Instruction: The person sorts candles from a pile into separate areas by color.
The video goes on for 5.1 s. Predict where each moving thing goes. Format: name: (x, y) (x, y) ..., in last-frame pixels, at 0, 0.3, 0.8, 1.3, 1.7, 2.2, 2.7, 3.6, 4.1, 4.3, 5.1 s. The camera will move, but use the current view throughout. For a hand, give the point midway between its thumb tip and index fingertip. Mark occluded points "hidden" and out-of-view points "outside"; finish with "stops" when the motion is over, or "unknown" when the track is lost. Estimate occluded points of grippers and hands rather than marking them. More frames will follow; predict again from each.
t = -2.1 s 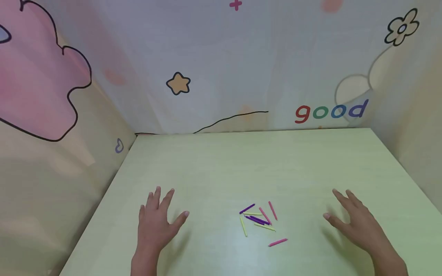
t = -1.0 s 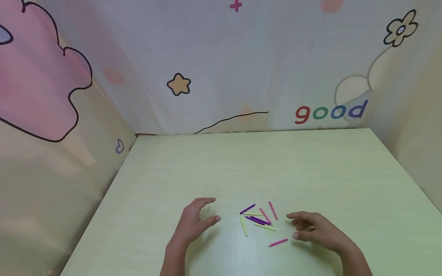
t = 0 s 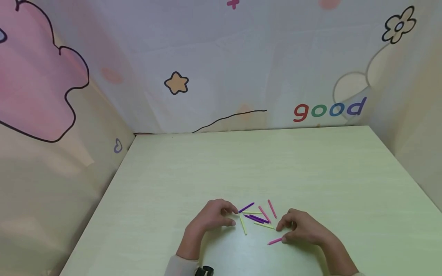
yellow candle: (242, 225) (242, 225) (243, 225) (243, 226) (242, 221) (241, 216) (223, 200) (200, 187) (195, 181) (194, 181) (197, 184)
pink candle: (276, 241) (276, 239) (274, 233) (275, 233) (275, 234) (274, 234) (272, 234) stops
left hand: (238, 212) (240, 214) (241, 214) (238, 215) (236, 211) (234, 208) (219, 196) (196, 185) (192, 181) (192, 181) (197, 185)

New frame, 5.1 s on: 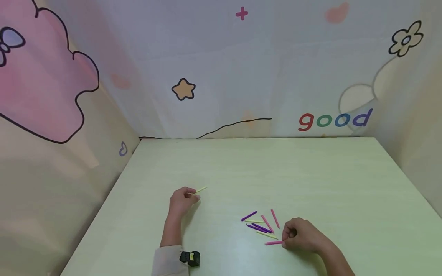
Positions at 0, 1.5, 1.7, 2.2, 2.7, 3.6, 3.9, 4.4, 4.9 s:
pink candle: (274, 243) (275, 243) (274, 242) (274, 243) (274, 242) (278, 236) (289, 227) (307, 215) (328, 203)
left hand: (201, 190) (237, 201) (241, 205) (246, 212) stops
right hand: (282, 236) (282, 235) (282, 236) (282, 235) (282, 235) (287, 230) (294, 223) (312, 213) (331, 203)

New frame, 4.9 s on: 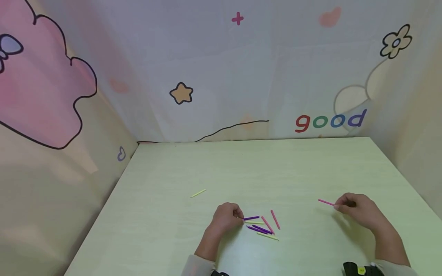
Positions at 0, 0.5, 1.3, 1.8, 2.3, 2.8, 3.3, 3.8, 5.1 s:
pink candle: (327, 202) (332, 195) stops
right hand: (329, 202) (335, 195) (335, 194) (336, 193) (318, 195) (300, 200) (288, 209) (281, 217) (275, 232)

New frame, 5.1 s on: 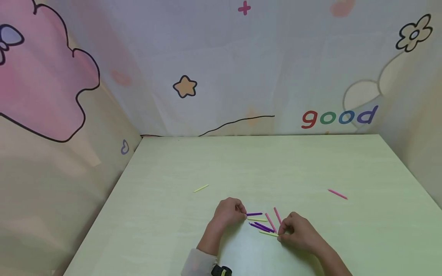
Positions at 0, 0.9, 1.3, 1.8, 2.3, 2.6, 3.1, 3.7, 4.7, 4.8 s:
purple candle: (254, 214) (254, 214) (254, 212) (252, 206) (252, 198) (252, 195) (254, 189) (259, 178) (258, 170) (258, 170)
left hand: (245, 210) (245, 210) (244, 208) (244, 203) (244, 196) (244, 193) (247, 186) (251, 176) (252, 169) (251, 169)
right hand: (278, 230) (278, 218) stops

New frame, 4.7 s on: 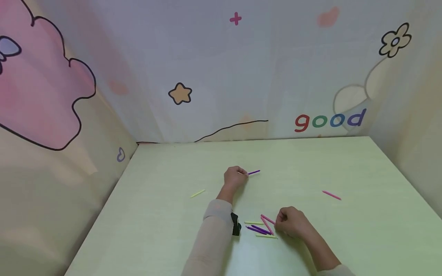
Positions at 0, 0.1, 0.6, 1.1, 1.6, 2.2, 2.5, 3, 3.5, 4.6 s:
left hand: (247, 172) (246, 173) (247, 175) (248, 168) (250, 178) (248, 194) (250, 201) (250, 210) (249, 215) (248, 216)

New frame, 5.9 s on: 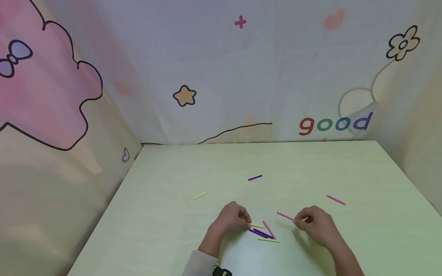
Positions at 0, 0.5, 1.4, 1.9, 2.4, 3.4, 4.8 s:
pink candle: (286, 216) (300, 216) (327, 214) (338, 210) (346, 210) stops
right hand: (293, 217) (307, 215) (332, 213) (343, 210) (351, 210) (349, 206) (279, 216)

